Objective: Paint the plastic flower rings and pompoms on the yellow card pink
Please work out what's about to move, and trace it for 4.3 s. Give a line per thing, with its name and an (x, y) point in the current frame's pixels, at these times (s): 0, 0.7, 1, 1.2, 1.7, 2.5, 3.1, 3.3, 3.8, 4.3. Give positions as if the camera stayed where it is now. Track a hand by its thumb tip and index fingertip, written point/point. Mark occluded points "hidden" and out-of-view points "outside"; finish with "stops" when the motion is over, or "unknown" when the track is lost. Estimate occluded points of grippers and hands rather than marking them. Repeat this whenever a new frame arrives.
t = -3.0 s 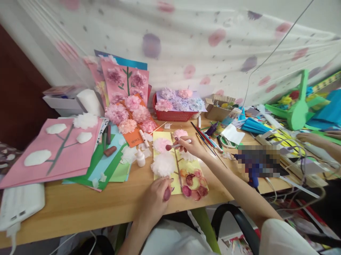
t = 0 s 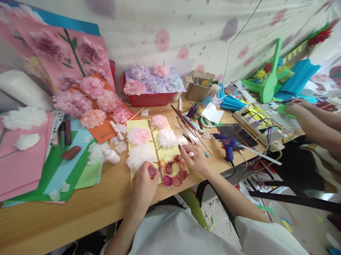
white-handled makeup brush: (184, 156) (178, 151) (177, 148) (176, 150) (183, 144) (143, 125) (128, 132) (129, 140) (131, 135) (134, 130)
small round pink pigment pan: (152, 171) (152, 171) (152, 172) (153, 171) (152, 172) (140, 189) stops
left hand: (155, 170)/(153, 171) (155, 171)/(153, 174) (155, 170)/(153, 173) (155, 171)/(153, 173) (155, 171)/(154, 173) (140, 187)/(148, 187) (138, 192)/(149, 182) (139, 190)/(148, 184) (140, 189)/(148, 185) (140, 184)/(147, 185)
right hand: (180, 148)/(189, 159) (172, 142)/(184, 153) (169, 135)/(180, 148) (166, 137)/(176, 150) (176, 128)/(183, 142) (132, 111)/(141, 129) (114, 130)/(130, 134) (115, 133)/(129, 137) (118, 131)/(132, 135) (122, 126)/(134, 132)

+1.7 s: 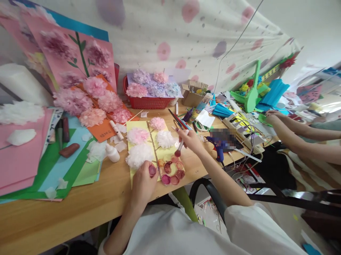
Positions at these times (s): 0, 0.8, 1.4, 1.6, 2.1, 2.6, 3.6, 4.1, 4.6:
white-handled makeup brush: (182, 144) (147, 125) (130, 131) (131, 139) (133, 134) (136, 130) (161, 122) (183, 157) (182, 156)
small round pink pigment pan: (152, 170) (141, 186) (144, 183) (144, 184) (144, 184) (143, 185) (139, 180) (150, 170) (151, 171)
left hand: (155, 169)/(154, 171) (140, 184)/(148, 183) (138, 188)/(149, 179) (139, 187)/(148, 181) (140, 186)/(148, 182) (140, 181)/(147, 182) (141, 178)/(145, 179) (156, 167)/(153, 171) (154, 168)/(153, 171)
right hand: (175, 129)/(181, 141) (139, 111)/(144, 128) (117, 129)/(132, 133) (118, 131)/(131, 136) (121, 130)/(133, 134) (124, 125)/(135, 132) (155, 116)/(156, 126) (181, 151)/(189, 159) (177, 150)/(188, 158)

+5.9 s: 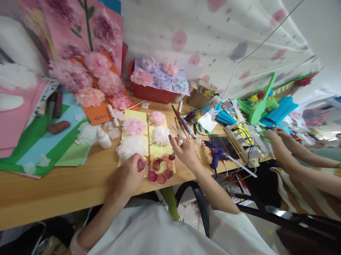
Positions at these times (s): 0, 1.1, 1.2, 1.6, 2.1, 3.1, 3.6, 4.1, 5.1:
white-handled makeup brush: (176, 149) (130, 113) (121, 121) (123, 121) (124, 113) (140, 111) (133, 111) hidden hidden
small round pink pigment pan: (141, 164) (129, 172) (127, 173) (131, 171) (129, 172) (129, 164) (129, 164) (130, 164) (132, 164)
left hand: (143, 163)/(141, 166) (132, 168)/(130, 173) (130, 168)/(130, 173) (131, 169)/(132, 172) (126, 173)/(132, 171) (132, 166)/(131, 168) stops
right hand: (167, 136)/(177, 150) (117, 104)/(131, 118) (110, 114)/(123, 121) (113, 118)/(122, 124) (116, 107)/(124, 118) (136, 103)/(139, 101) (129, 102)/(132, 100) unknown

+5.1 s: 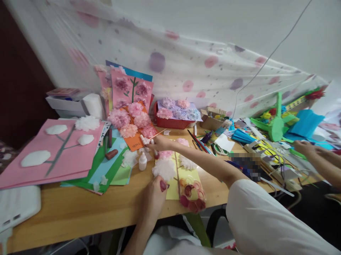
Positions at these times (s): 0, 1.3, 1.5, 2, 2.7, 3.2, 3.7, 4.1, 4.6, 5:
white-handled makeup brush: hidden (219, 174) (225, 185) (228, 179) (201, 171) (196, 166) (201, 168) (202, 169) (203, 160) (167, 141)
small round pink pigment pan: (163, 185) (168, 185) (168, 185) (168, 188) (172, 184) (172, 184) (172, 185) (172, 185) (173, 184) (164, 194)
left hand: (163, 185)/(164, 188) (174, 182)/(172, 184) (175, 182)/(171, 185) (176, 183)/(170, 188) (173, 183)/(173, 183) (173, 182)/(171, 183) (173, 183)/(172, 184) (173, 183)/(171, 184) (173, 182)/(174, 183) (165, 191)/(170, 190)

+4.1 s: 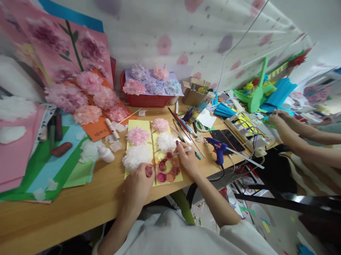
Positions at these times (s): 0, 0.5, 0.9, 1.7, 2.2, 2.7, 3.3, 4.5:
white-handled makeup brush: (180, 152) (180, 142) (135, 125) (121, 125) (122, 131) (128, 135) (126, 124) (160, 122)
small round pink pigment pan: (149, 171) (149, 170) (138, 184) (141, 178) (141, 178) (141, 176) (140, 176) (134, 176)
left hand: (149, 169)/(149, 170) (149, 168)/(150, 169) (140, 180)/(145, 178) (140, 177)/(142, 180) (138, 180)/(144, 178) (139, 178)/(142, 178) (138, 177)/(141, 178) (137, 174)/(138, 181)
right hand: (175, 142)/(177, 155) (176, 134)/(174, 144) (128, 124)/(136, 126) (114, 132)/(124, 133) (115, 137)/(124, 137) (118, 138)/(126, 135) (121, 126)/(128, 127) (154, 123)/(159, 125)

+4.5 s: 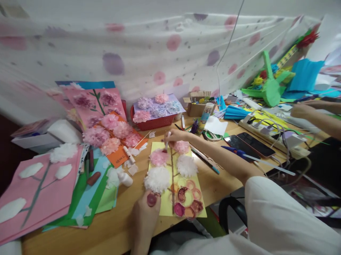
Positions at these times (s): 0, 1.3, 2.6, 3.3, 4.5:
white-handled makeup brush: (167, 141) (166, 152) (214, 177) (208, 193) (206, 192)
small round pink pigment pan: (151, 199) (152, 203) (155, 215) (173, 209) (169, 202)
left hand: (154, 197)/(156, 204) (155, 202)/(158, 202) (164, 209)/(159, 210) (174, 210)/(175, 203) (176, 199)/(168, 195)
right hand: (162, 143)/(167, 144) (161, 156)/(163, 159) (208, 184)/(202, 178) (193, 214)/(196, 190) (196, 207)/(196, 191)

